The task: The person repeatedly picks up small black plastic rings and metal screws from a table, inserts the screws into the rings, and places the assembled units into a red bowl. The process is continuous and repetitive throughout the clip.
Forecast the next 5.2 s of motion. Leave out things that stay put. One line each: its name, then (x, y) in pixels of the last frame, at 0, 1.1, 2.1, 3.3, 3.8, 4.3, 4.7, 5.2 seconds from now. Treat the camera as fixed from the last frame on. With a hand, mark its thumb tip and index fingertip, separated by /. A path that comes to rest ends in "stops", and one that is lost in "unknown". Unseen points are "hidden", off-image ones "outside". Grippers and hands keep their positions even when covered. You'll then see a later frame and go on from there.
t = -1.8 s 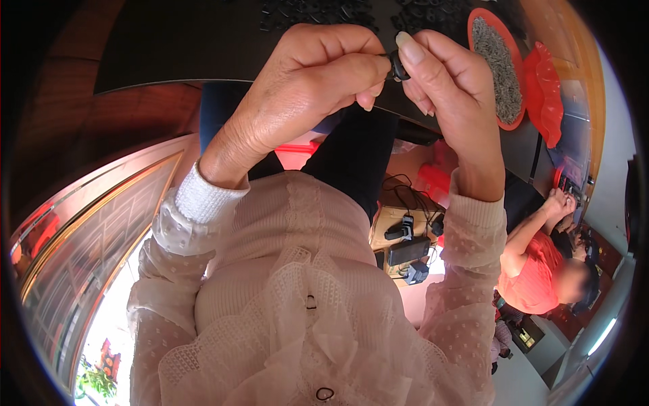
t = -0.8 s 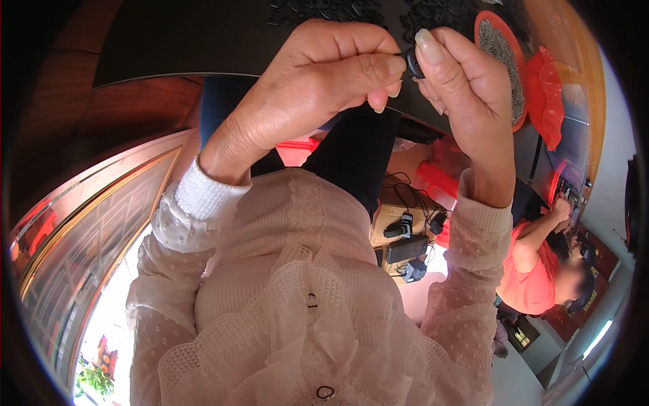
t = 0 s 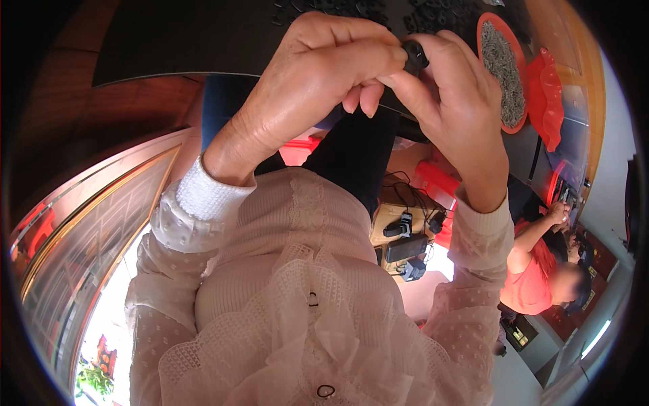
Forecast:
black plastic oval shell: (415, 55) (411, 92) (410, 90) (414, 65) (416, 63) (564, 100) (547, 94) hidden
black plastic ring insert: (408, 57) hidden hidden (406, 63) (410, 61) (563, 99) (546, 92) hidden
left hand: (393, 50)/(395, 69) (384, 101)/(394, 98) (408, 87)/(392, 102) (404, 49)/(403, 77) (405, 49)/(404, 78) (400, 70)/(389, 99) (406, 74)/(392, 101) (403, 93)/(388, 104)
right hand: (391, 68)/(411, 37) (374, 111)/(428, 107) (382, 107)/(417, 95) (449, 75)/(429, 75) (431, 58)/(420, 71) (572, 105)/(560, 102) (569, 99)/(560, 96) (431, 21)/(434, 9)

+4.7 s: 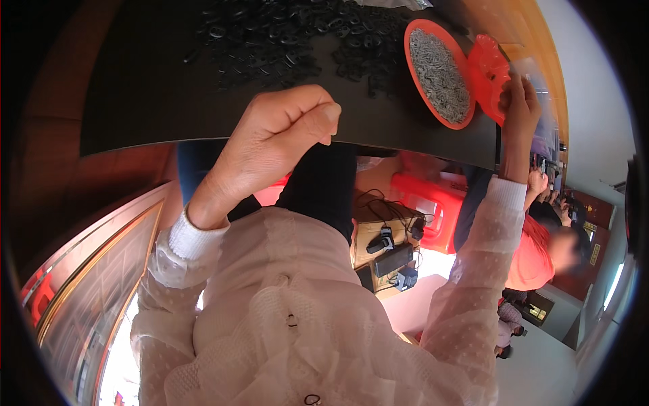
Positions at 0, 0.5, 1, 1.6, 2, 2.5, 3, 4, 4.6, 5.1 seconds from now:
small black plastic piece: hidden hidden (349, 38) (333, 86) (334, 93) (333, 99) (335, 99) (334, 93) (335, 94) (324, 95)
left hand: (334, 108)/(328, 135) (336, 124)/(327, 137) (339, 124)/(328, 137) (324, 94)/(332, 110) (319, 89)/(329, 109) (320, 87)/(328, 111) (322, 89)/(331, 104) (318, 86)/(332, 100) (331, 105)/(330, 120) (326, 113)/(324, 126)
right hand: (513, 74)/(504, 74) (358, 46)/(359, 34) (348, 42)/(349, 32) (342, 81)/(329, 78) (340, 99)/(334, 86) (333, 108)/(334, 89) (335, 108)/(333, 80) (341, 108)/(336, 90) (346, 91)/(345, 88) (330, 91)/(335, 88)

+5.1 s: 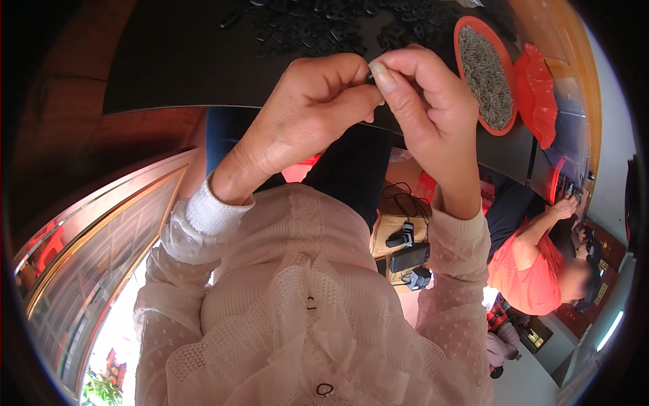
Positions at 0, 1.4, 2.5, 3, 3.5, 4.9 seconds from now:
black plastic ring insert: hidden hidden (397, 75) (378, 70) (376, 77) (370, 95)
left hand: (370, 96)/(367, 109) (381, 110)/(378, 117) (380, 82)/(380, 88) (373, 69)/(383, 75) (372, 86)/(369, 97) (361, 97)/(368, 107)
right hand: (379, 72)/(383, 70) (396, 24)/(402, 16) (407, 87)/(411, 76) (390, 91)/(398, 77) (382, 85)/(390, 79) (491, 84)/(496, 87)

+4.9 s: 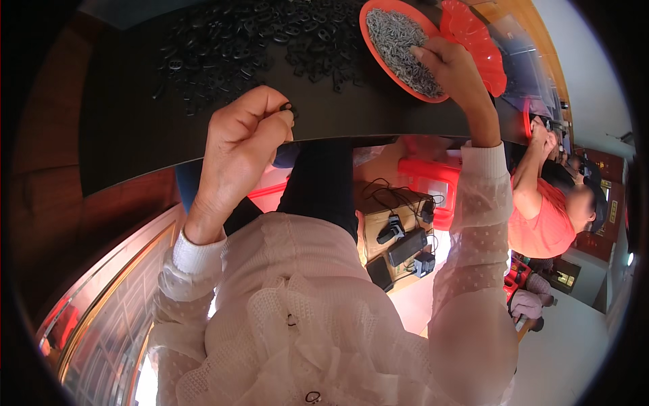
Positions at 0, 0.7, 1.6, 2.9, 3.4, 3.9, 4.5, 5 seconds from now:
black plastic ring insert: (289, 111) (289, 106) (288, 106) (286, 102) (281, 99) (278, 100) (284, 106) (278, 100)
small metal spring: hidden hidden (297, 101) (298, 95) (293, 96) (288, 97) stops
left hand: (281, 116)/(291, 122) (285, 110)/(288, 117) (281, 110)/(289, 118) (277, 103)/(287, 112) (272, 100)/(286, 105) (270, 100)/(283, 109) (272, 107)/(285, 113) (269, 102)/(280, 112)
right hand: (417, 53)/(424, 54) (421, 43)/(421, 44) (299, 90)/(314, 96) (297, 81)/(310, 89) (286, 86)/(293, 94) (297, 83)/(293, 82) (281, 93)/(287, 94) (291, 100)/(296, 93)

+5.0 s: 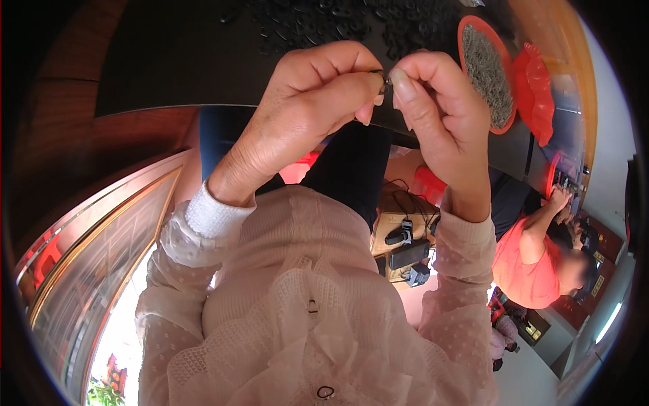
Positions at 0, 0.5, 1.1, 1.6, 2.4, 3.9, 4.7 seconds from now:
black plastic ring insert: (382, 81) (383, 93) (391, 93) (393, 93) (387, 84) (386, 75) (391, 79)
black plastic oval shell: hidden hidden hidden (390, 25) hidden (394, 70) (397, 77)
left hand: (372, 79)/(379, 94) (372, 96)/(374, 107) (376, 96)/(380, 105) (378, 93)/(381, 102) (381, 79)/(390, 86) (378, 80)/(382, 95) (383, 80)/(386, 95)
right hand: (393, 86)/(400, 81) (393, 95)/(398, 93) (391, 21)/(398, 13) (392, 29)/(400, 19) (381, 66)/(377, 80) (395, 69)/(401, 85) (398, 68)/(403, 89)

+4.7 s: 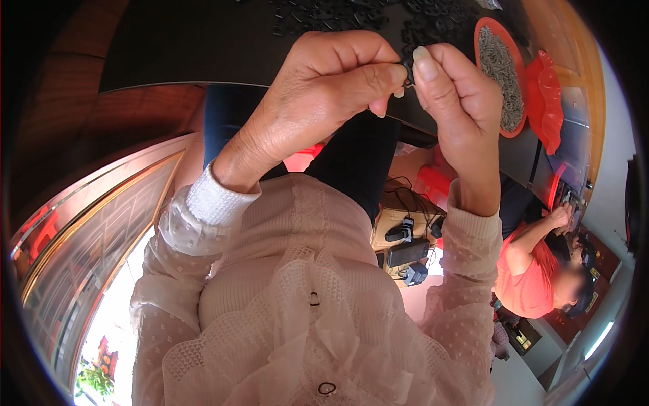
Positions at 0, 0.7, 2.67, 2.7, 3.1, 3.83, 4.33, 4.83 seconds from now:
black plastic ring insert: (404, 73) (400, 81) hidden hidden (394, 98) (549, 98) hidden hidden
black plastic oval shell: (410, 71) (407, 85) (396, 100) (397, 101) (396, 100) (548, 99) hidden hidden
left hand: (398, 69)/(400, 86) (387, 66)/(394, 81) (391, 95)/(373, 112) (392, 95)/(374, 113) (389, 95)/(375, 111) (407, 86)/(377, 117) (399, 90)/(370, 112) (402, 96)/(368, 113)
right hand: (415, 58)/(418, 81) (379, 91)/(410, 62) (372, 115)/(412, 103) (372, 117)/(413, 102) (376, 115)/(411, 103) (572, 112)/(566, 108) (459, 45)/(459, 35) (431, 39)/(431, 24)

